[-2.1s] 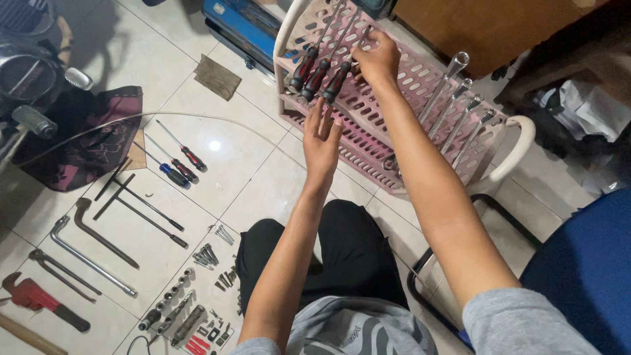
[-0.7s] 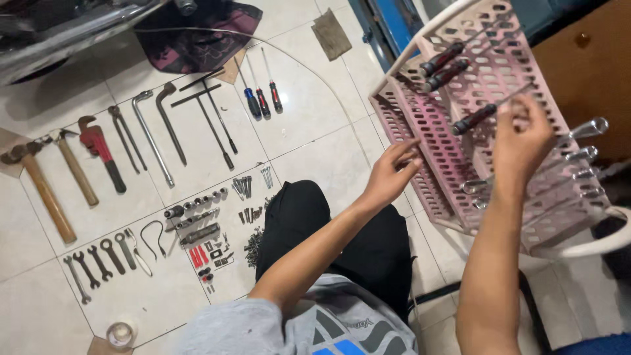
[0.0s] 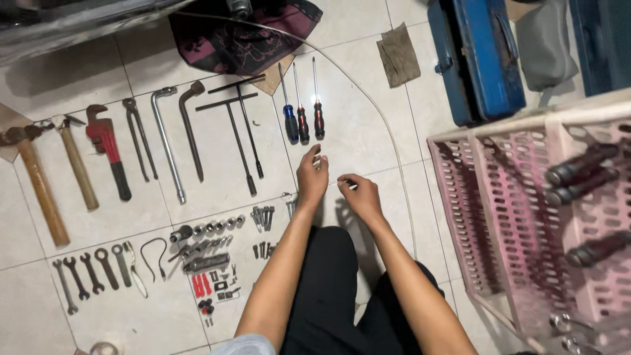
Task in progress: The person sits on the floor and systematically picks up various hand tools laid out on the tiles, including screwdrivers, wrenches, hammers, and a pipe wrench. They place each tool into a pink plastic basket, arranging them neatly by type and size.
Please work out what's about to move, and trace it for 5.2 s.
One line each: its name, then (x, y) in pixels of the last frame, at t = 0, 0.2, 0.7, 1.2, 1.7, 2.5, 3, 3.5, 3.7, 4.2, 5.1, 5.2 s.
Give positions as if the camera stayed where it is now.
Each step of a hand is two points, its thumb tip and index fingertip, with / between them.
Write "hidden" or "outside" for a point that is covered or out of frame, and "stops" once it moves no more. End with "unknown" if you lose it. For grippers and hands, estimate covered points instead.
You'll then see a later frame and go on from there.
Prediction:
red and black screwdriver: (317, 103) (317, 103) (328, 128) (381, 186) (447, 280) outside (618, 191) (628, 195) outside outside stops
red and black screwdriver: (301, 107) (301, 107) (301, 107) (301, 107) (301, 107) (301, 107) (301, 107) (301, 107) (301, 107) (301, 107) (315, 119) (316, 123)
left hand: (324, 156)/(317, 143) (327, 137)/(319, 125) (332, 138)/(325, 130) (387, 212)/(383, 197) (448, 339)/(451, 310) (629, 269)/(630, 236) (612, 247)/(597, 223) (614, 249)/(601, 225) (615, 251)/(597, 225) (451, 294)/(448, 283) (322, 144)/(313, 135) (323, 143)/(313, 135)
right hand: (340, 182)/(340, 178) (331, 143)/(333, 139) (337, 147)/(336, 148) (379, 224)/(387, 215) (480, 303)/(473, 280) outside outside outside outside (482, 318)/(480, 307) (324, 155)/(326, 152) (320, 146)/(326, 139)

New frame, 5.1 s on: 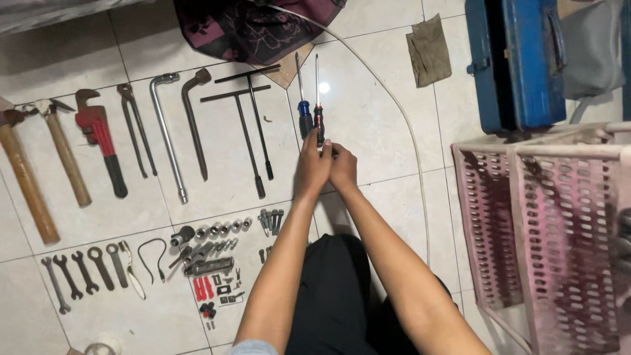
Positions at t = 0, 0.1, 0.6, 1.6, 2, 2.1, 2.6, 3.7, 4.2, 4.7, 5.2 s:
red and black screwdriver: (317, 108) (319, 111) (324, 134) outside outside outside outside outside outside outside outside
left hand: (327, 141)/(316, 129) (328, 141)/(316, 129) (332, 150)/(321, 136) outside outside outside outside outside/(628, 270) outside/(622, 271) outside/(621, 266) outside/(619, 266)
right hand: (327, 151)/(329, 147) (323, 141)/(330, 132) (331, 167)/(331, 162) outside/(553, 344) outside outside outside outside outside outside outside

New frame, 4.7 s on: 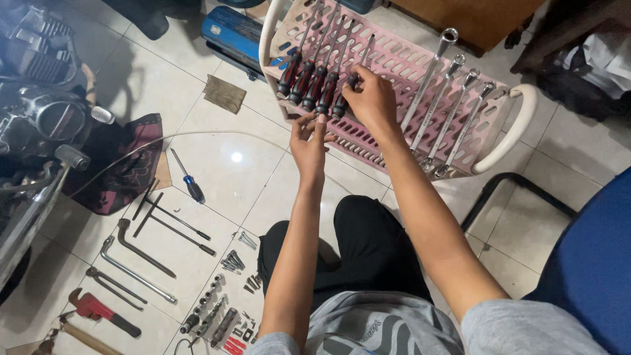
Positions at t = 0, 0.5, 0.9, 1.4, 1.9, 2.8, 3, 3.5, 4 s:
blue and black screwdriver: (187, 177) (187, 177) (187, 177) (187, 177) (187, 177) (211, 201) (232, 204) (304, 198) (362, 87)
left hand: (321, 116)/(315, 115) (321, 117)/(315, 116) (313, 134)/(309, 132) (271, 251)/(274, 247) (212, 232)/(210, 232) (208, 224)/(209, 223) (231, 233)/(226, 231) (311, 246)/(299, 235) (361, 153)/(342, 129)
right hand: (345, 87)/(352, 73) (341, 86)/(346, 70) (342, 94)/(350, 75) (287, 267)/(285, 259) (241, 244)/(243, 239) (203, 199)/(208, 191) (221, 208)/(226, 200) (303, 220)/(301, 201) (357, 95)/(361, 97)

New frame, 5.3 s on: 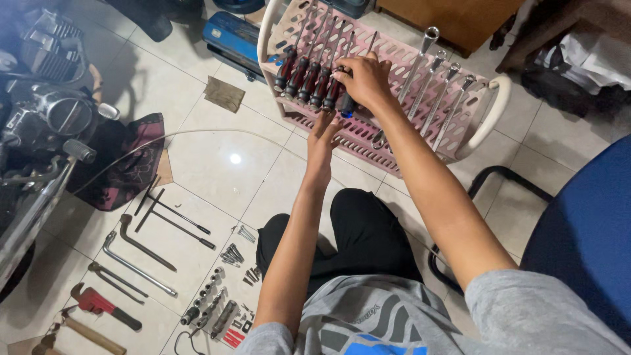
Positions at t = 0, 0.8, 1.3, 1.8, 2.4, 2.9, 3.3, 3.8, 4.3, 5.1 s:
blue and black screwdriver: (357, 79) (357, 82) (358, 77) (350, 80) (347, 78) (349, 82) (343, 81) (332, 91) stops
left hand: (335, 122)/(329, 108) (329, 121)/(327, 110) (329, 125)/(328, 114) (331, 128)/(332, 115) (318, 131)/(316, 117) (319, 130)/(324, 116) (318, 133)/(320, 120) (301, 222)/(310, 210) (265, 288)/(274, 273) (232, 267)/(238, 254)
right hand: (333, 78)/(336, 68) (333, 81)/(336, 68) (344, 75)/(353, 60) (346, 78)/(355, 71) (343, 76)/(354, 71) (344, 84)/(353, 78) (344, 84)/(353, 78) (309, 235)/(306, 231) (274, 275)/(271, 272) (240, 253)/(241, 252)

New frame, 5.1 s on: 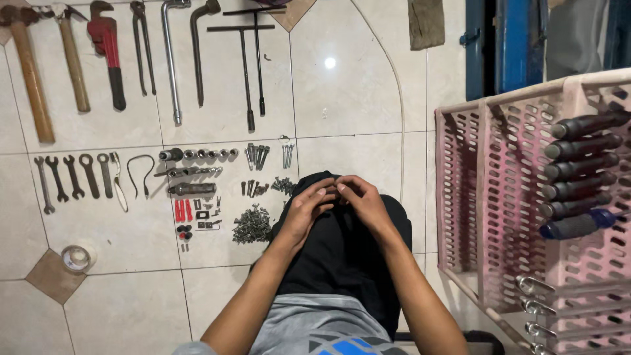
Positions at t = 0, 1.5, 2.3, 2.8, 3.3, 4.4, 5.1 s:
black T-handle socket wrench: (259, 62) (279, 59) (295, 65) (339, 115) (376, 169) (413, 216) (398, 236)
left hand: (323, 191)/(333, 181) (269, 102)/(262, 100) (282, 89)/(295, 90) (342, 144)/(351, 149) (387, 218)/(393, 225) (378, 269)/(388, 252) (375, 278)/(383, 266)
right hand: (340, 186)/(336, 183) (273, 92)/(281, 94) (298, 121)/(300, 117) (341, 205)/(336, 194) (420, 227)/(410, 204) (473, 244)/(461, 234) (446, 258)/(442, 248)

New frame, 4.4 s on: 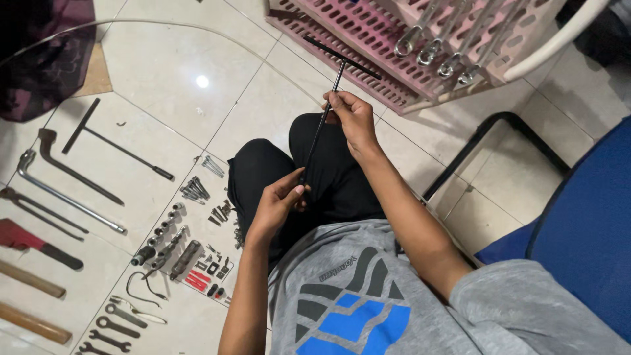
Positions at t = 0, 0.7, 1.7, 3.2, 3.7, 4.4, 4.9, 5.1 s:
black T-handle socket wrench: (321, 123) (339, 142) (297, 99) (300, 47) (303, 45) (283, 84) (286, 90) (295, 78)
left hand: (302, 187)/(303, 169) (313, 195)/(317, 181) (275, 144)/(278, 132) (274, 96)/(277, 85) (280, 90)/(282, 85) (255, 144)/(259, 137) (260, 132)/(260, 125) (273, 112)/(274, 105)
right hand: (332, 95)/(324, 99) (347, 125)/(342, 121) (303, 88)/(302, 85) (303, 58)/(301, 57) (300, 62)/(297, 60) (281, 83)/(277, 82) (288, 87)/(286, 88) (299, 71)/(298, 74)

